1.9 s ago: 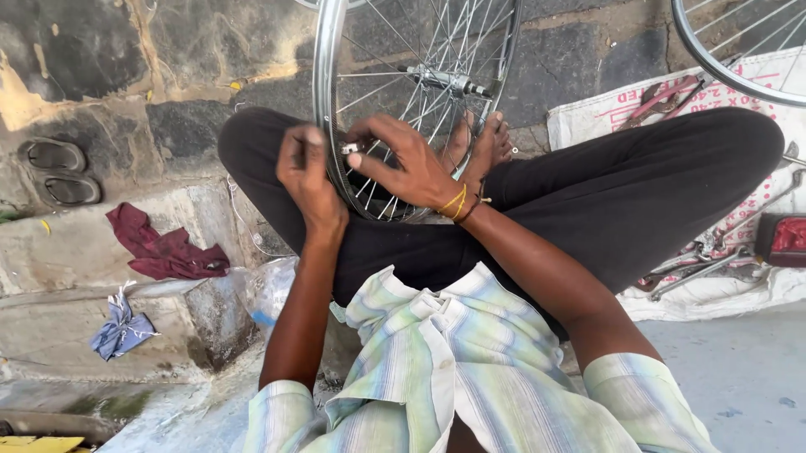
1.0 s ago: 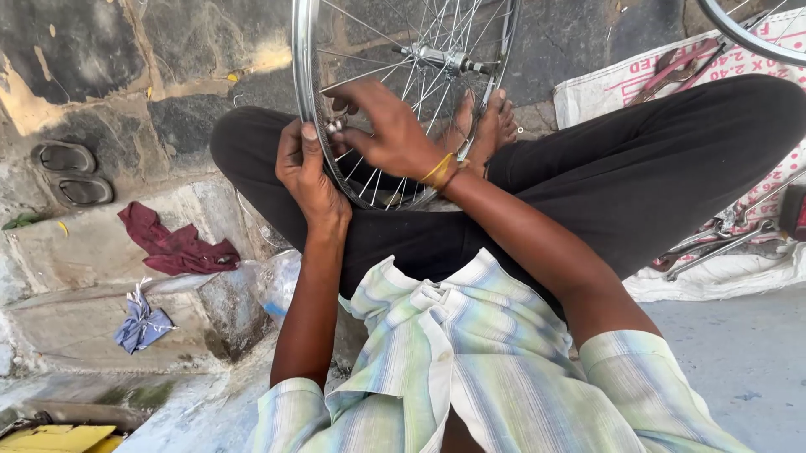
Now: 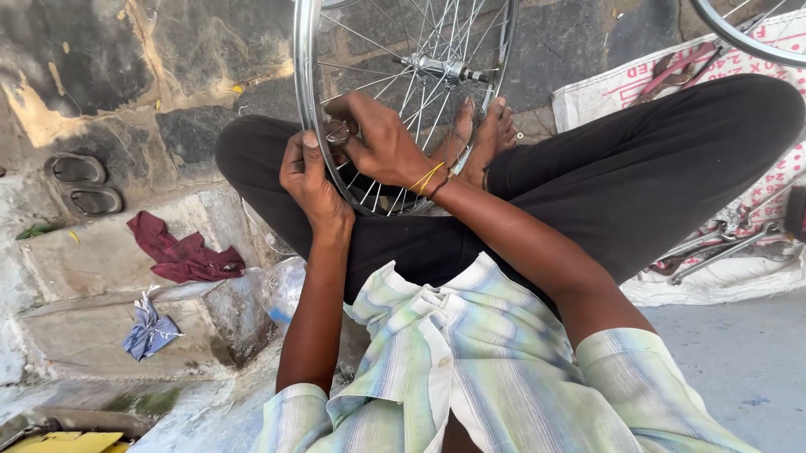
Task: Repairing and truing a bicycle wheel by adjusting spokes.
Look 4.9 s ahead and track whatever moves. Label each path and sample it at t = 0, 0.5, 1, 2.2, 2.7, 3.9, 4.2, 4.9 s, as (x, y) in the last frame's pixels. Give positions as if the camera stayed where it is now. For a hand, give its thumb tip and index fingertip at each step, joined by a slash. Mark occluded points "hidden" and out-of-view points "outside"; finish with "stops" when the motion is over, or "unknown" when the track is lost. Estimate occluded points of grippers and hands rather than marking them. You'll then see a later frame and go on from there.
small round metal spoke wrench: (336, 131) (335, 129) (367, 101) (343, 151) (344, 147) stops
left hand: (306, 135)/(321, 134) (307, 134)/(318, 135) (313, 121)/(337, 141) (314, 152)/(330, 150) (314, 150)/(329, 150) (312, 143)/(332, 136) (314, 144)/(331, 139) (322, 147)/(336, 139)
right hand: (339, 143)/(331, 113) (335, 156)/(325, 110) (366, 115)/(371, 84) (355, 161)/(343, 126) (356, 152)/(347, 129) (361, 175)/(345, 130) (350, 166)/(340, 119) (353, 162)/(342, 119)

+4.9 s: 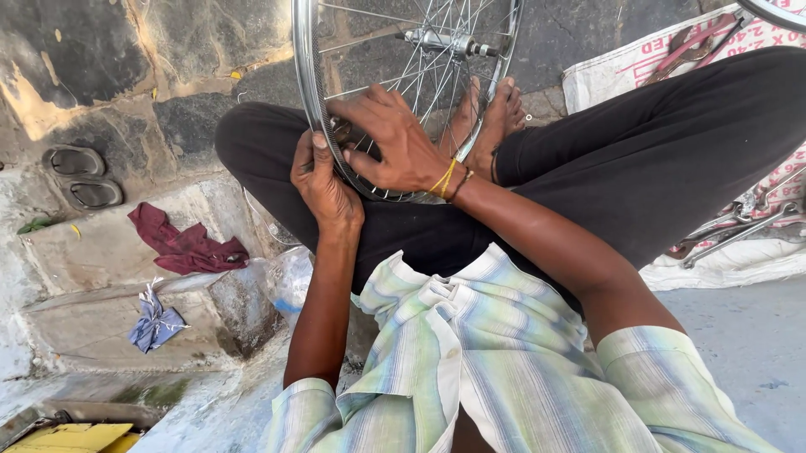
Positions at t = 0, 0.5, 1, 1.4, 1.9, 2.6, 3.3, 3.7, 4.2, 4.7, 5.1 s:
silver spoked bicycle wheel: (431, 45) (411, 44) (421, 45) (423, 52) (419, 51) (416, 42) (422, 46) (423, 46) (425, 48) (418, 54) (426, 52)
small round metal spoke wrench: (340, 130) (344, 114) (346, 138) (351, 140) (344, 140) (316, 98) (325, 104) (322, 103) (327, 106) (346, 86) (351, 120)
left hand: (319, 135)/(333, 126) (286, 100)/(311, 108) (319, 145)/(333, 149) (318, 145)/(331, 144) (316, 145)/(331, 148) (290, 112)/(307, 119) (295, 112)/(306, 108) (296, 109)/(312, 109) (298, 113)/(303, 103) (256, 83)/(299, 81) (324, 126)/(343, 137)
right hand: (351, 150)/(339, 105) (350, 132)/(354, 116) (356, 145)/(342, 125) (364, 161)/(357, 144) (357, 175)/(335, 125) (332, 123)/(313, 78) (334, 117)/(325, 87) (336, 123)/(325, 78) (339, 122)/(337, 103) (337, 106)/(338, 93) (362, 128)/(350, 100)

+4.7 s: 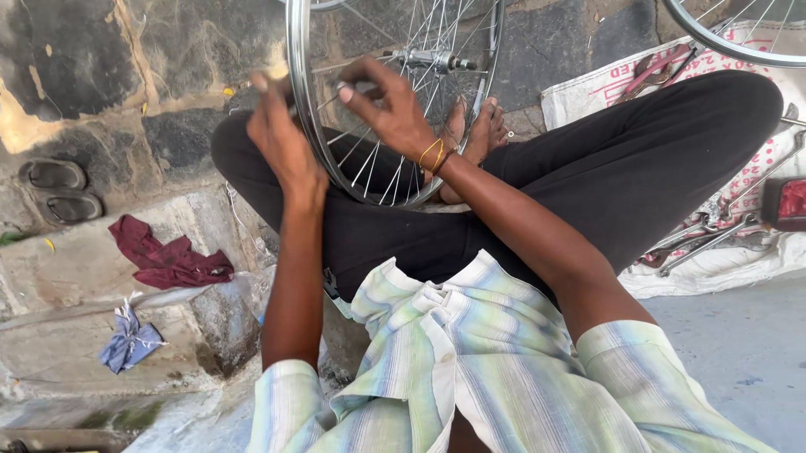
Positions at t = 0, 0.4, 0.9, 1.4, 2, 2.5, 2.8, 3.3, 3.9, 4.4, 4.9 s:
silver spoked bicycle wheel: (416, 60) (422, 59) (420, 54) (418, 54) (419, 55) (419, 54) (420, 47) (426, 50) stops
small round metal spoke wrench: (345, 89) (350, 121) (345, 123) (345, 127) (344, 126) (348, 128) (353, 95) (345, 118) stops
left hand: (259, 81)/(301, 82) (323, 126)/(341, 138) (313, 126)/(330, 129) (314, 128)/(330, 130) (314, 127)/(331, 130) (299, 119)/(311, 121) (310, 109)/(333, 121) (322, 125)/(329, 115) (319, 126)/(323, 113) (317, 122)/(325, 126) (315, 121)/(328, 123)
right hand: (336, 108)/(337, 97) (360, 129)/(349, 103) (359, 148)/(347, 123) (351, 150)/(341, 108) (352, 150)/(336, 107) (346, 139)/(346, 114) (355, 115)/(358, 84) (349, 129)/(345, 99) (353, 142)/(351, 119) (346, 134)/(348, 105) (343, 134)/(335, 99)

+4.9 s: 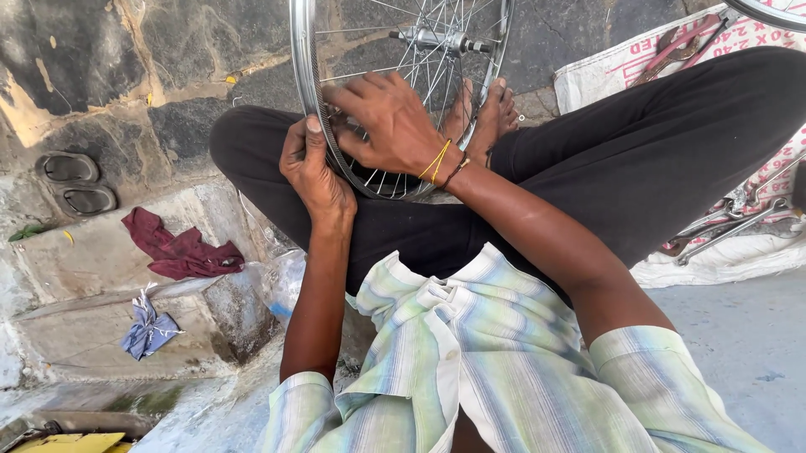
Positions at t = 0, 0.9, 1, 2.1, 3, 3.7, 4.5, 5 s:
small round metal spoke wrench: (338, 118) (343, 100) (363, 95) (342, 126) (334, 120) (347, 102) (330, 123) (326, 121)
left hand: (312, 124)/(326, 124) (247, 87)/(304, 86) (286, 83)/(310, 101) (310, 123)/(325, 131) (303, 126)/(324, 132) (308, 129)/(335, 135) (302, 133)/(321, 140) (305, 138)/(316, 136)
right hand: (341, 135)/(332, 99) (340, 123)/(342, 109) (356, 120)/(363, 100) (344, 144)/(348, 126) (345, 140)/(343, 124) (350, 114)/(347, 82) (335, 133)/(318, 107) (333, 125)/(322, 112)

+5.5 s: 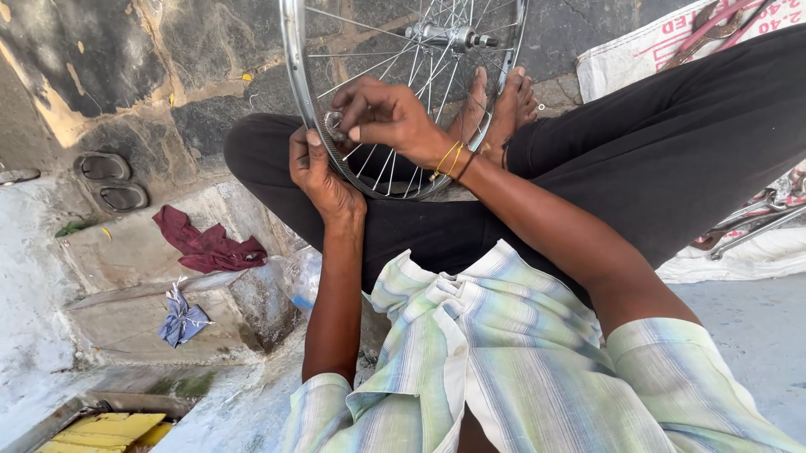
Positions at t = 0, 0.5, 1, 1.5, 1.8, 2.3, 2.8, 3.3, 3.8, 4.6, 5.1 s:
small round metal spoke wrench: (335, 125) (343, 132) (367, 91) (347, 140) (347, 121) (347, 129) (349, 127) (343, 122) (349, 118) (344, 119) (343, 121)
left hand: (309, 136)/(317, 128) (318, 142)/(323, 130) (302, 103)/(328, 113) (324, 144)/(343, 153) (321, 130)/(337, 147) (313, 127)/(327, 131) (317, 127)/(333, 125) (312, 123)/(331, 130) (301, 91)/(330, 112) (319, 128)/(333, 123) (318, 128)/(323, 110)
right hand: (351, 146)/(341, 133) (351, 134)/(330, 95) (357, 114)/(368, 85) (350, 139)/(344, 133) (352, 136)/(350, 130) (357, 153)/(341, 110) (358, 124)/(345, 99) (354, 137)/(352, 124) (347, 132)/(348, 114) (356, 127)/(347, 101) (364, 151)/(350, 112)

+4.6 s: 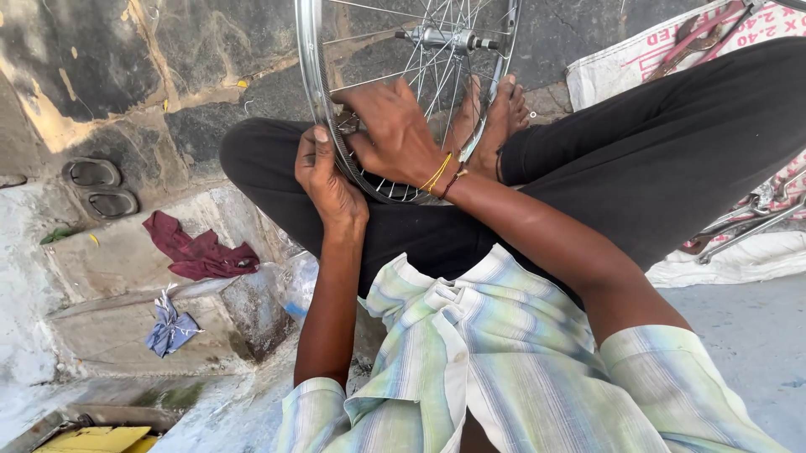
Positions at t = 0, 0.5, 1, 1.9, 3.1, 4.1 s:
silver spoked bicycle wheel: (431, 43) (433, 44) (436, 41) (434, 44) (409, 57) (422, 53)
small round metal spoke wrench: (345, 121) (344, 123) (348, 125) (343, 124) (365, 100) (344, 136)
left hand: (320, 129)/(334, 125) (319, 130)/(324, 111) (323, 137)/(330, 129) (319, 131)/(334, 130) (290, 108)/(315, 101) (315, 141)/(329, 141)
right hand: (357, 129)/(348, 102) (365, 154)/(352, 114) (353, 136)/(350, 108) (354, 153)/(343, 106) (367, 121)/(373, 89) (356, 165)/(342, 114)

